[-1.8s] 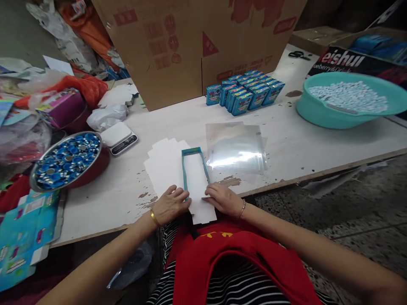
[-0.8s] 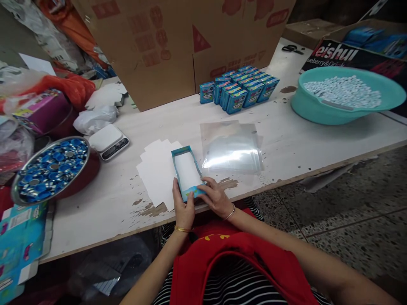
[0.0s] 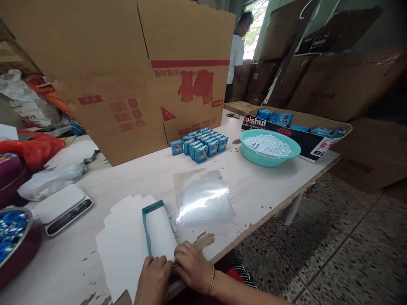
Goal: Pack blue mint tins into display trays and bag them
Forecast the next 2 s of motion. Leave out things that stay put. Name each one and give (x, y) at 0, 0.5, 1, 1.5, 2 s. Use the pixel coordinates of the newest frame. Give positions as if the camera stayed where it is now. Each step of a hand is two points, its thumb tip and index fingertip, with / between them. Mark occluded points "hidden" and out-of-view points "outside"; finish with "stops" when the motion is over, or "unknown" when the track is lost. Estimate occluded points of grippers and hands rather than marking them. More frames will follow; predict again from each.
teal cardboard display tray: (160, 235) (163, 236) (169, 223) (200, 188) (211, 178)
left hand: (165, 269)/(171, 274) (174, 273)/(172, 279) (177, 268)/(187, 267) (209, 217)/(217, 215) (205, 151)/(195, 139)
right hand: (174, 269)/(174, 268) (177, 270)/(173, 266) (183, 239)/(179, 231) (214, 197)/(209, 196) (220, 180)/(219, 181)

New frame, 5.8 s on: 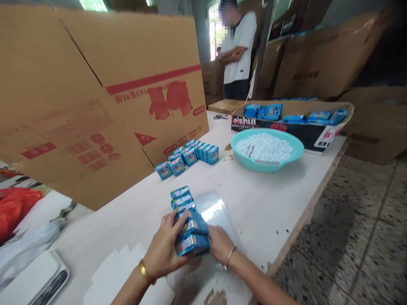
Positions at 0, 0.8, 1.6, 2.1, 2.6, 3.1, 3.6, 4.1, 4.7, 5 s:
teal cardboard display tray: (189, 227) (190, 227) (194, 224) (190, 227) outside outside stops
bunch of blue mint tins: (183, 202) (183, 202) (183, 202) (185, 202) (125, 268) (117, 289) stops
bunch of blue mint tins: (192, 233) (194, 233) (197, 234) (192, 236) outside outside stops
clear plastic bag: (213, 222) (213, 222) (213, 222) (213, 222) (213, 222) (206, 228) (206, 227) (203, 229) (200, 239) (196, 244)
left hand: (188, 255)/(190, 214) (191, 248)/(186, 227) (203, 254)/(198, 224) (173, 220)/(184, 213) outside/(116, 304) outside outside (191, 288)/(190, 282) (185, 279)/(184, 303) (172, 293)/(158, 291)
right hand: (202, 235)/(196, 221) (210, 241)/(201, 222) (213, 230)/(210, 210) unknown

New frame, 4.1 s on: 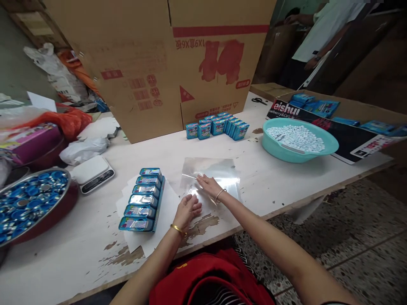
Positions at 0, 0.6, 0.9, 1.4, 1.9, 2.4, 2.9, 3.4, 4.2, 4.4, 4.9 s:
teal cardboard display tray: (146, 202) (146, 202) (146, 202) (146, 202) (146, 202) (146, 202) (146, 202) (146, 202) (150, 204) (153, 205) (136, 228)
bunch of blue mint tins: (148, 181) (148, 181) (148, 181) (148, 181) (148, 181) (148, 181) (148, 181) (148, 181) (152, 183) (155, 184) (139, 199)
bunch of blue mint tins: (140, 212) (140, 212) (140, 212) (140, 212) (140, 212) (140, 212) (140, 212) (140, 212) (148, 214) (149, 215) (131, 246)
clear plastic bag: (207, 180) (204, 184) (201, 184) (192, 197) (193, 198) (221, 173) (192, 194) (200, 186) (186, 190) (188, 189) (181, 188)
left hand: (198, 194)/(196, 196) (194, 191)/(189, 203) (186, 191)/(176, 190) (192, 199)/(187, 211) (197, 193)/(194, 209) (203, 170)/(206, 190) (189, 218)/(194, 214) (206, 204)/(207, 202) (141, 189)/(151, 193) (150, 192)/(156, 195) (119, 222)/(130, 215)
right hand: (196, 179)/(193, 179) (200, 188)/(203, 195) (220, 171)/(220, 178) (191, 216)/(194, 198) (189, 220)/(188, 206) (246, 181)/(234, 164) (198, 204)/(196, 209) (207, 190)/(199, 183) (167, 217)/(165, 218) (168, 217)/(167, 219) (166, 205)/(166, 210)

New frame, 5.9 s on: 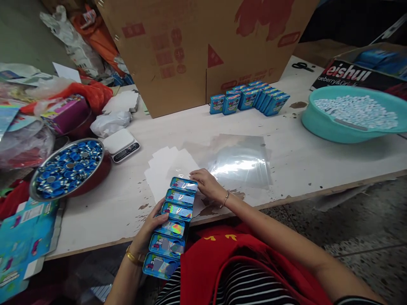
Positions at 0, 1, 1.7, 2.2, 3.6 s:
teal cardboard display tray: (172, 229) (185, 210) (179, 212) stops
bunch of blue mint tins: (180, 198) (191, 184) (183, 185) stops
bunch of blue mint tins: (167, 247) (180, 225) (175, 225) stops
clear plastic bag: (196, 165) (195, 153) (190, 153) (191, 152) (187, 149)
left hand: (169, 211)/(171, 195) (183, 194)/(181, 182) (177, 168)/(180, 165) (174, 166)/(179, 162) (175, 166)/(173, 174)
right hand: (192, 179)/(188, 181) (200, 172)/(190, 168) (201, 171)/(198, 169) (199, 168)/(199, 172) (200, 173)/(201, 180)

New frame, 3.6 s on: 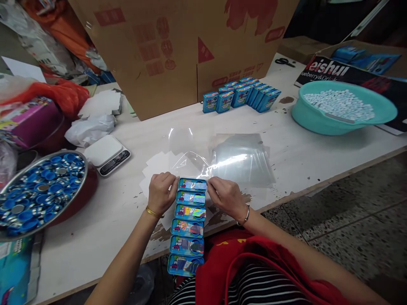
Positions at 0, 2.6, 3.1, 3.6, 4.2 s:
clear plastic bag: (189, 156) hidden hidden (189, 178) (179, 235)

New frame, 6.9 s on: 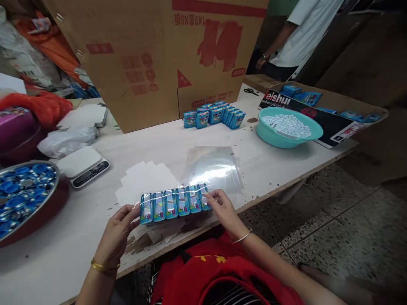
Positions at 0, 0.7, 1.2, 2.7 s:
teal cardboard display tray: (176, 208) (153, 243) hidden hidden
bunch of blue mint tins: (158, 207) (157, 220) hidden hidden
bunch of blue mint tins: (194, 199) (175, 227) hidden hidden
clear plastic bag: (176, 204) (175, 218) hidden hidden
left hand: (143, 205)/(140, 212) (132, 223)/(130, 232) unknown

